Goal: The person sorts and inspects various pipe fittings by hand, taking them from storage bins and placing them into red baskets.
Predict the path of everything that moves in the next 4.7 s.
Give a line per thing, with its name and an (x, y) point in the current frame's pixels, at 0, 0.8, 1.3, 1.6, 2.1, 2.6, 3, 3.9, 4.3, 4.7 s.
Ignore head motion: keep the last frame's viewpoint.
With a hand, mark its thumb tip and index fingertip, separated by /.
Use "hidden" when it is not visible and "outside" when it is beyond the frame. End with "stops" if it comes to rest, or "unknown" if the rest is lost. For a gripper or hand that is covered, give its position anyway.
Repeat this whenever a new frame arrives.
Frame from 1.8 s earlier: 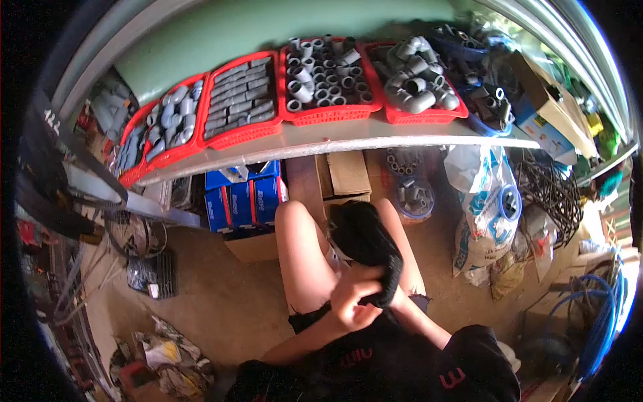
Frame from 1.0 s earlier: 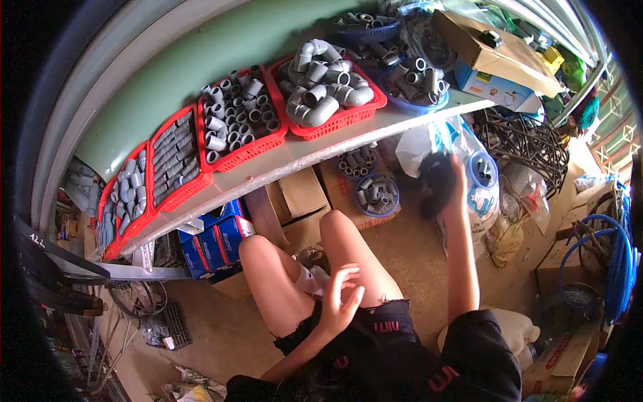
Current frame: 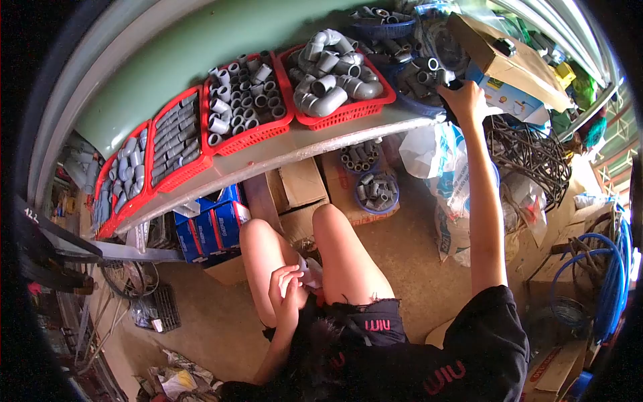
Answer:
black cloth: (453, 103) (320, 311) (286, 294) (291, 296) (300, 263) (273, 296) (323, 263) (370, 281) (424, 260) (437, 136)
gray PVC coupling: hidden (287, 305) (290, 312) (274, 296) (268, 320) (277, 301) (269, 325) (196, 239) (203, 225) (203, 226)
left hand: (295, 277)/(294, 269) (272, 293)/(292, 292) (278, 300)/(301, 296) (255, 281)/(270, 277) (258, 291)/(280, 292) (270, 290)/(285, 276) (270, 308)/(278, 299) (203, 233)/(196, 231) (210, 222)/(202, 217) (223, 283)/(214, 282)
right hand: (439, 88)/(458, 91) (316, 323)/(315, 293) (291, 297)/(289, 281) (290, 311)/(281, 289) (308, 254)/(304, 239) (283, 304)/(265, 287) (330, 257)/(329, 241) (389, 251)/(373, 247) (459, 236)/(446, 226) (435, 110)/(445, 98)

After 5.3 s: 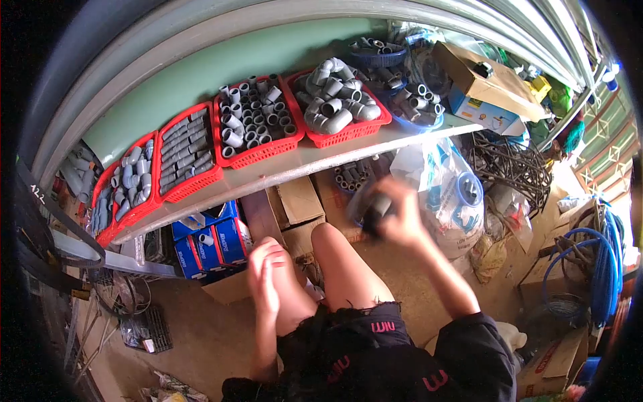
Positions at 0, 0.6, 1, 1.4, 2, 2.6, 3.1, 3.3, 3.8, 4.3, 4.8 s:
black cloth: (373, 216) (331, 276) (315, 283) (355, 268) (340, 260) (311, 276) (312, 272) (304, 270) (292, 286) (295, 281) (377, 257)
gray PVC coupling: (380, 205) (322, 303) (306, 302) (284, 300) (311, 318) hidden hidden hidden hidden hidden (220, 261)
left hand: (266, 258)/(269, 243) (302, 283)/(323, 287) (289, 271)/(314, 259) (288, 270)/(304, 280) (317, 283)/(332, 288) (285, 265)/(307, 253) (290, 261)/(308, 259) (284, 268)/(308, 261) (296, 266)/(309, 263) (306, 288)/(313, 280) (236, 259)/(227, 255)
right hand: (377, 217)/(373, 195) (329, 265)/(326, 250) (314, 281)/(308, 260) (364, 234)/(349, 234) (337, 257)/(329, 238) (314, 262)/(307, 247) (295, 301)/(333, 248) (305, 277)/(306, 253) (298, 299)/(293, 273) (301, 285)/(294, 264) (383, 232)/(381, 225)

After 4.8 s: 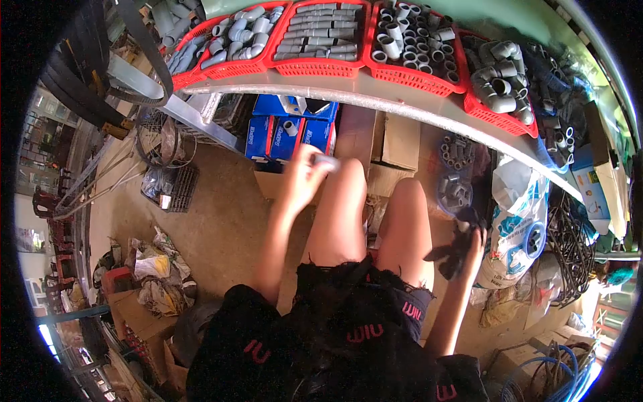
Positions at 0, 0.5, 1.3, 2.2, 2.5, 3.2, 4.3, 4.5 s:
black cloth: (455, 247) (507, 263) (572, 174) (416, 253) (452, 242) (441, 228) (392, 265) (415, 247)
gray PVC coupling: (325, 163) (279, 132) stops
gray PVC coupling: hidden hidden hidden hidden (400, 258) (385, 256) (388, 264) (388, 266)
left hand: (329, 167)/(321, 157) (285, 133)/(278, 123) (304, 165)/(295, 154) (395, 248)/(406, 242) (390, 241)/(406, 235) (376, 229)/(402, 242) (364, 220)/(380, 217) (387, 233)/(407, 234)
right hand: (477, 230)/(476, 221) (532, 246)/(520, 241) (577, 168)/(582, 169) (403, 256)/(417, 236) (453, 232)/(465, 214) (443, 220)/(451, 205) (376, 264)/(404, 238) (410, 239)/(429, 223)

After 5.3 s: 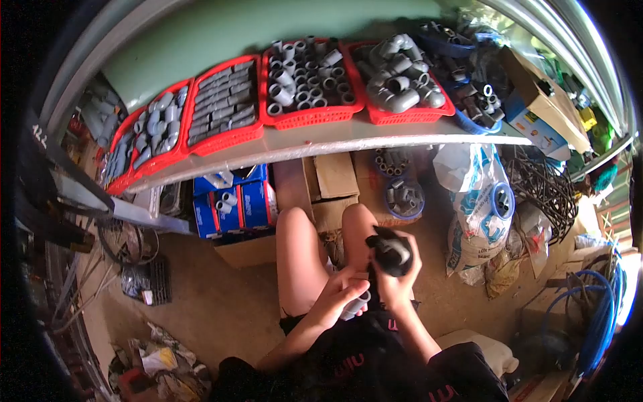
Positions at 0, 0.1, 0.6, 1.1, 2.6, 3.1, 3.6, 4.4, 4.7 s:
black cloth: (390, 253) (397, 259) (374, 256) (450, 255) (495, 140) (404, 268) (398, 264) (398, 251) (364, 290)
gray PVC coupling: (355, 305) (354, 293) (348, 300) (225, 217) (231, 216) stops
gray PVC coupling: hidden hidden hidden hidden hidden (379, 253) (378, 280) (357, 284) (359, 280)
left hand: (360, 276)/(371, 279) (344, 266)/(362, 272) (359, 280)/(365, 266) (230, 216)/(221, 216) (288, 248)/(275, 236) (370, 267)/(376, 250) (383, 290)/(386, 276) (338, 268)/(364, 266) (350, 260)/(357, 261)
right hand: (372, 254)/(386, 237) (379, 259)/(395, 240) (366, 252)/(379, 235) (458, 238)/(466, 229) (500, 149)/(501, 130) (407, 264)/(405, 247) (400, 260)/(399, 256) (399, 238)/(401, 232) (348, 293)/(362, 278)

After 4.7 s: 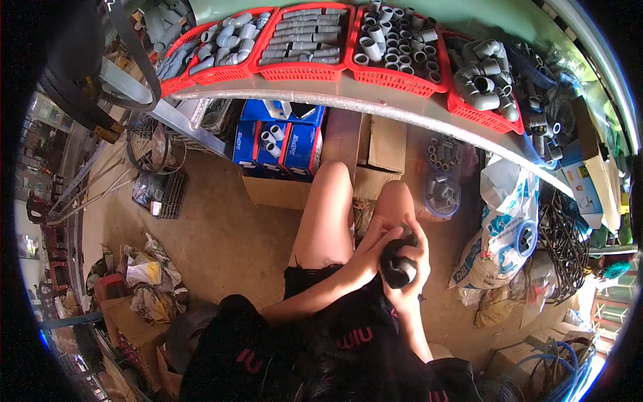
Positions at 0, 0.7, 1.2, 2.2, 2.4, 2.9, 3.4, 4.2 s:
black cloth: (399, 262) (420, 254) (447, 253) (557, 186) (556, 172) (560, 162) (554, 174) (558, 155)
gray PVC coupling: (393, 252) (397, 244) (398, 257) (535, 145) (545, 128) (537, 133) stops
left hand: (394, 229)/(399, 232) (394, 227)/(406, 230) (399, 236)/(410, 246) (542, 154)/(545, 138) (549, 134)/(554, 122) (544, 139)/(552, 122) (542, 130)/(547, 123) (489, 201)/(502, 190)
right hand: (381, 261)/(401, 249) (409, 255)/(429, 247) (453, 237)/(463, 237) (562, 177)/(570, 171) (558, 174)/(564, 170) (558, 165)/(567, 154) (557, 150)/(559, 137) (559, 161)/(563, 141)

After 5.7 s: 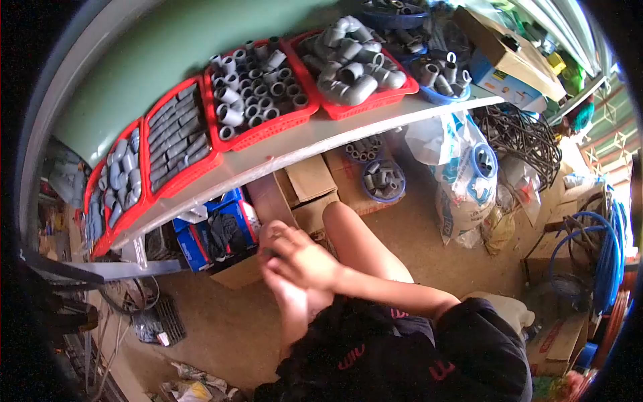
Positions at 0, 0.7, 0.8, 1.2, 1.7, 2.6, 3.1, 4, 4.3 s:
gray pipe fitting with brass insert: hidden (423, 91) (418, 87) (421, 52) (405, 55) (406, 59) hidden hidden hidden
left hand: (265, 256)/(268, 243) (407, 91)/(416, 93) (406, 87)/(412, 91) (431, 45)/(415, 43) (419, 43)/(403, 44) (418, 50)/(412, 51) (406, 54)/(386, 49) (414, 56)/(405, 58) (416, 51)/(409, 54)
right hand: (277, 266)/(268, 241) (493, 113)/(494, 107) (488, 83)/(491, 73) (459, 61)/(466, 58) (468, 52)/(464, 55) (473, 57)/(469, 59) (469, 60)/(467, 63) (474, 67)/(480, 64) (487, 79)/(497, 71)

